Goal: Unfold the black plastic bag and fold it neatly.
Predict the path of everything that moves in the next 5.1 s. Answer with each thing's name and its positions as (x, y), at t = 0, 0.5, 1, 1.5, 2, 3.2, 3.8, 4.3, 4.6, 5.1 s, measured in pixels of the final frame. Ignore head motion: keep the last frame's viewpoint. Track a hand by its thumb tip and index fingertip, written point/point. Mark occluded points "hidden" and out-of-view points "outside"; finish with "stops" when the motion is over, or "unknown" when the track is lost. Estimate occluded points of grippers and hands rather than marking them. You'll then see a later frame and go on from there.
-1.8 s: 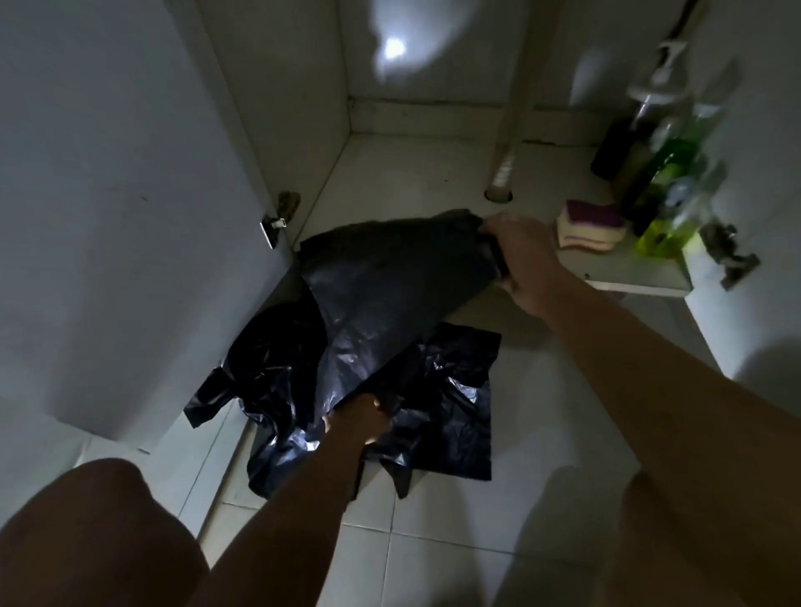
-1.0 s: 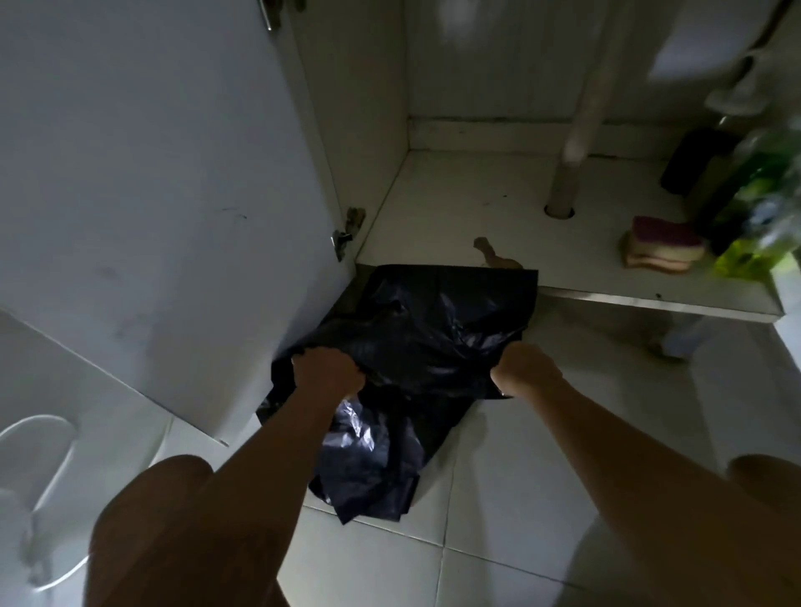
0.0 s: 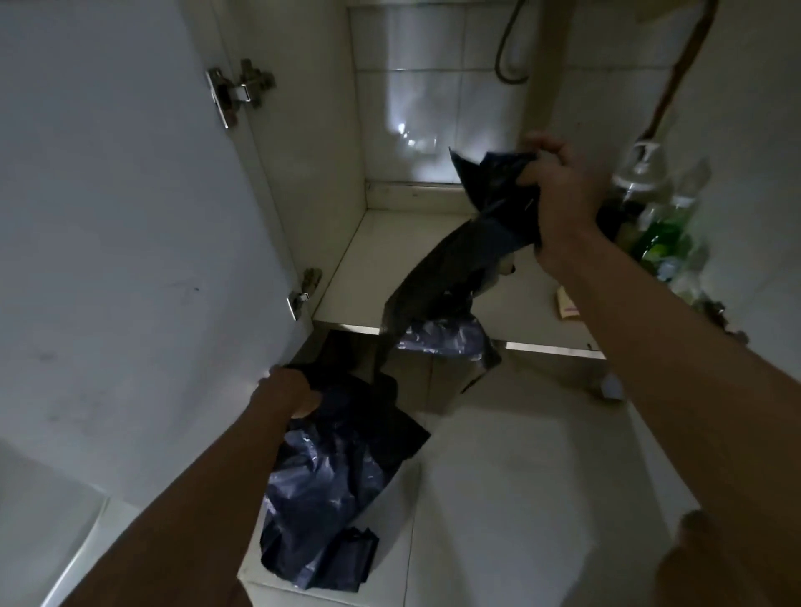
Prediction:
black plastic bag: (457, 269) (474, 347) (523, 339) (645, 319) (669, 504) outside outside outside stops
black plastic bag: (338, 457) (308, 432) stops
left hand: (318, 393)/(291, 385) (445, 296)/(460, 268) (504, 259)/(503, 262) (573, 211)/(570, 203) (513, 502)/(503, 493) (489, 595)/(468, 559) (490, 543)/(469, 515) (508, 486)/(482, 451) (510, 485)/(484, 445) (511, 523)/(490, 477)
right hand: (517, 179)/(519, 147) (488, 274)/(462, 268) (645, 297)/(669, 290) outside/(788, 281) (724, 566)/(703, 547) outside (568, 591)/(588, 543) (550, 554)/(576, 518) (549, 555)/(572, 518) (587, 555)/(605, 522)

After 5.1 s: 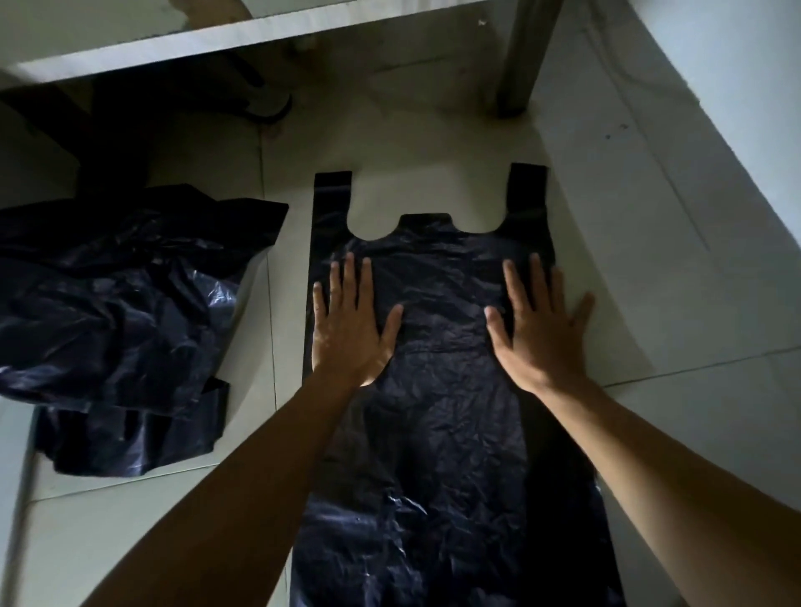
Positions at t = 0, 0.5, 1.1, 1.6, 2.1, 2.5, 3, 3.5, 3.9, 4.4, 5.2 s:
black plastic bag: (441, 419) (437, 424) (426, 403) stops
black plastic bag: (125, 300) (125, 300) (125, 300) (151, 281) (110, 218) outside outside outside outside outside (449, 259)
left hand: (397, 306)/(361, 262) (394, 302)/(354, 261) (237, 315)/(231, 304) (186, 396)/(149, 341) outside unknown
right hand: (491, 306)/(511, 262) (489, 316)/(510, 268) (374, 302)/(360, 262) (204, 286)/(186, 270) outside outside unknown

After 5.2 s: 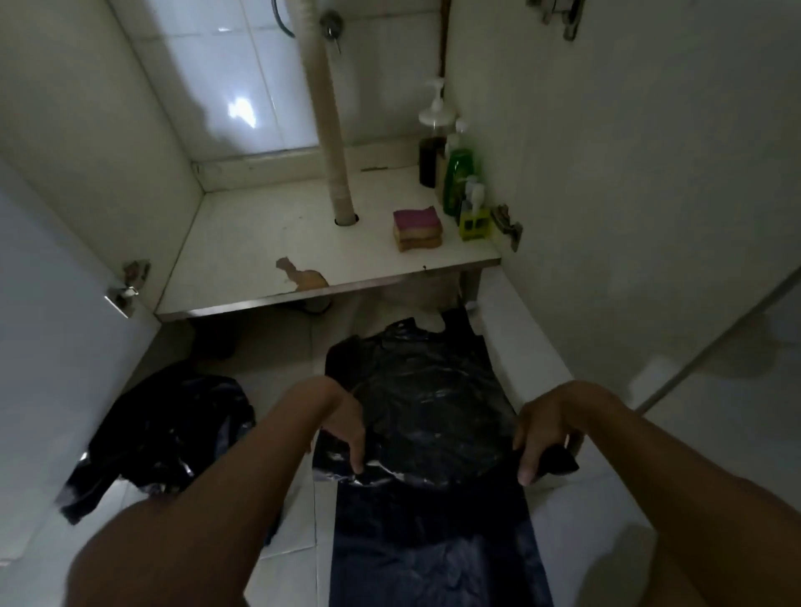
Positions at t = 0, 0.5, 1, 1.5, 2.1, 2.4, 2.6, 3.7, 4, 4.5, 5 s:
black plastic bag: (425, 407) (423, 464) (429, 507) (433, 507) (428, 506) (423, 488) (426, 485) (425, 477) (428, 481) (430, 497) (434, 503)
left hand: (360, 471)/(355, 439) (374, 536)/(363, 506) (386, 565)/(382, 546) (398, 464)/(387, 429) (391, 452)/(376, 428) (376, 366)/(346, 358) (378, 357)/(342, 345) (346, 339)/(353, 329) (383, 376)/(373, 362) (391, 407)/(370, 384) (393, 425)/(367, 400)
right hand: (519, 484)/(521, 475) (517, 572)/(529, 558) (483, 547)/(492, 555) (464, 481)/(471, 444) (428, 435)/(434, 404) (430, 435)/(435, 402) (433, 435)/(436, 403) (433, 435)/(436, 403) (433, 436)/(436, 403) (432, 437)/(432, 403) (461, 447)/(469, 414)

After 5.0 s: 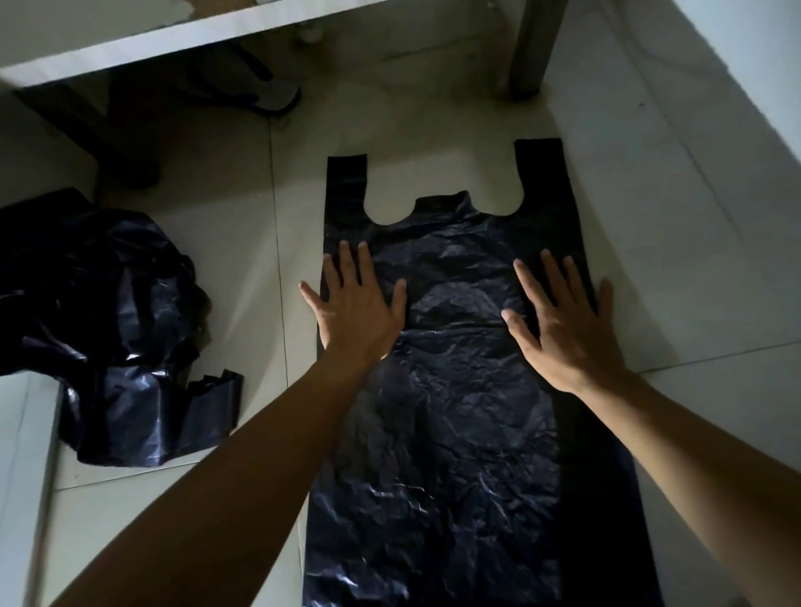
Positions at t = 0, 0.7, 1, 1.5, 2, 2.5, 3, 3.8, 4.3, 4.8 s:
black plastic bag: (466, 394) (464, 402) (466, 398) (443, 363) stops
black plastic bag: (100, 294) (100, 294) (100, 294) (100, 294) (100, 294) (100, 294) (137, 315) (133, 283) (118, 220) (137, 251)
black plastic bag: (138, 415) (138, 415) (138, 415) (138, 415) (138, 415) hidden hidden hidden (57, 378) outside
left hand: (401, 280)/(360, 243) (404, 312)/(377, 270) (402, 316)/(375, 276) (391, 317)/(366, 273) (115, 382)/(100, 382) (62, 388)/(11, 399) outside (69, 364)/(52, 360) (66, 378)/(31, 368) (117, 342)/(69, 293)
right hand: (509, 311)/(523, 262) (508, 317)/(511, 266) (507, 319)/(506, 270) (475, 331)/(497, 267) (231, 376)/(224, 360) (212, 428)/(197, 402) (179, 410)/(200, 401) outside outside outside

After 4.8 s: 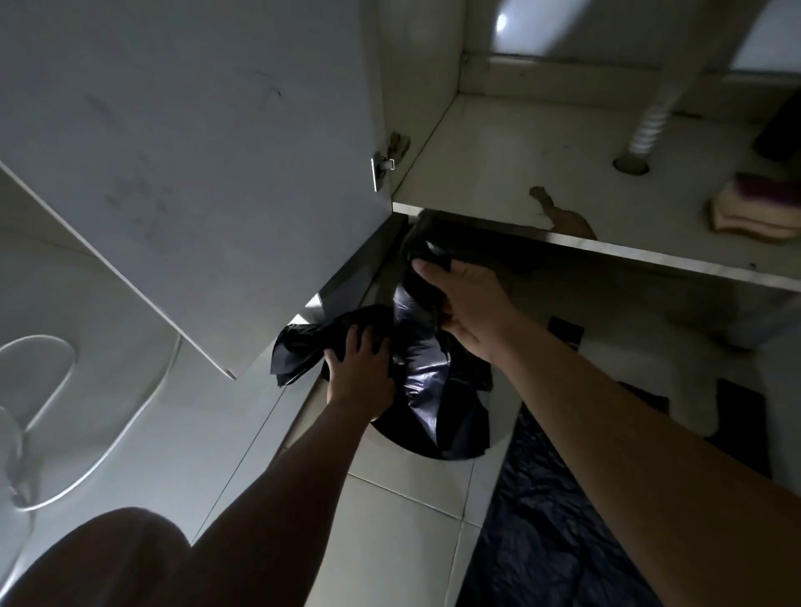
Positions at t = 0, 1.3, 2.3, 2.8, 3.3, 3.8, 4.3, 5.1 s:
black plastic bag: (425, 325) (407, 301) (469, 165) (553, 242) (740, 203) outside outside outside
black plastic bag: (357, 357) (351, 371) (377, 367) (359, 374) (471, 397) stops
left hand: (394, 378)/(385, 333) (375, 394)/(381, 365) (449, 414)/(437, 366) (442, 317)/(428, 317) outside outside outside outside
right hand: (414, 269)/(411, 269) (404, 246)/(398, 263) (532, 116)/(511, 122) (677, 136)/(670, 145) outside outside unknown

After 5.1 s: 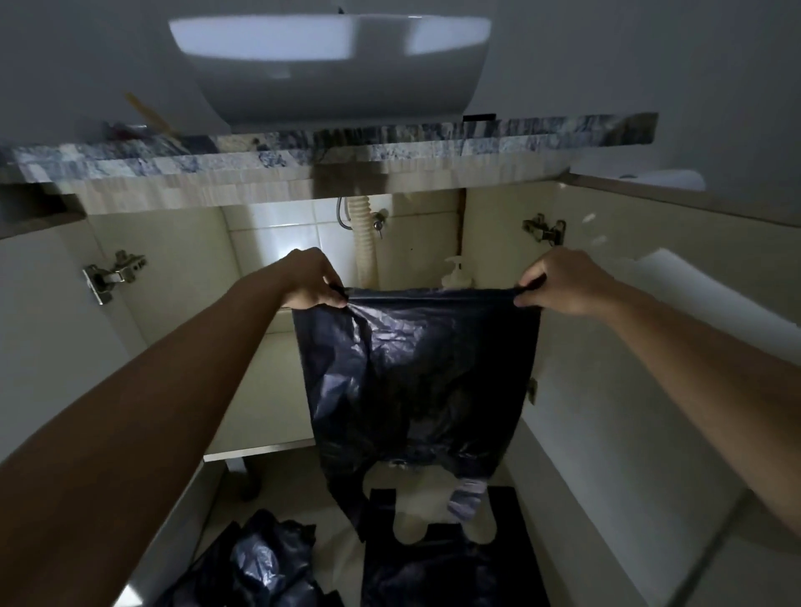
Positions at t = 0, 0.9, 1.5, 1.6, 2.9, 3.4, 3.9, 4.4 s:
black plastic bag: (413, 382) (463, 517) outside outside outside outside outside outside
left hand: (345, 306)/(342, 298) (380, 585)/(379, 584) outside outside outside (423, 595)/(390, 557) (420, 588)/(389, 553) outside/(404, 598)
right hand: (516, 305)/(519, 286) (581, 587)/(570, 588) outside outside outside outside/(507, 588) outside/(498, 573) outside/(488, 601)

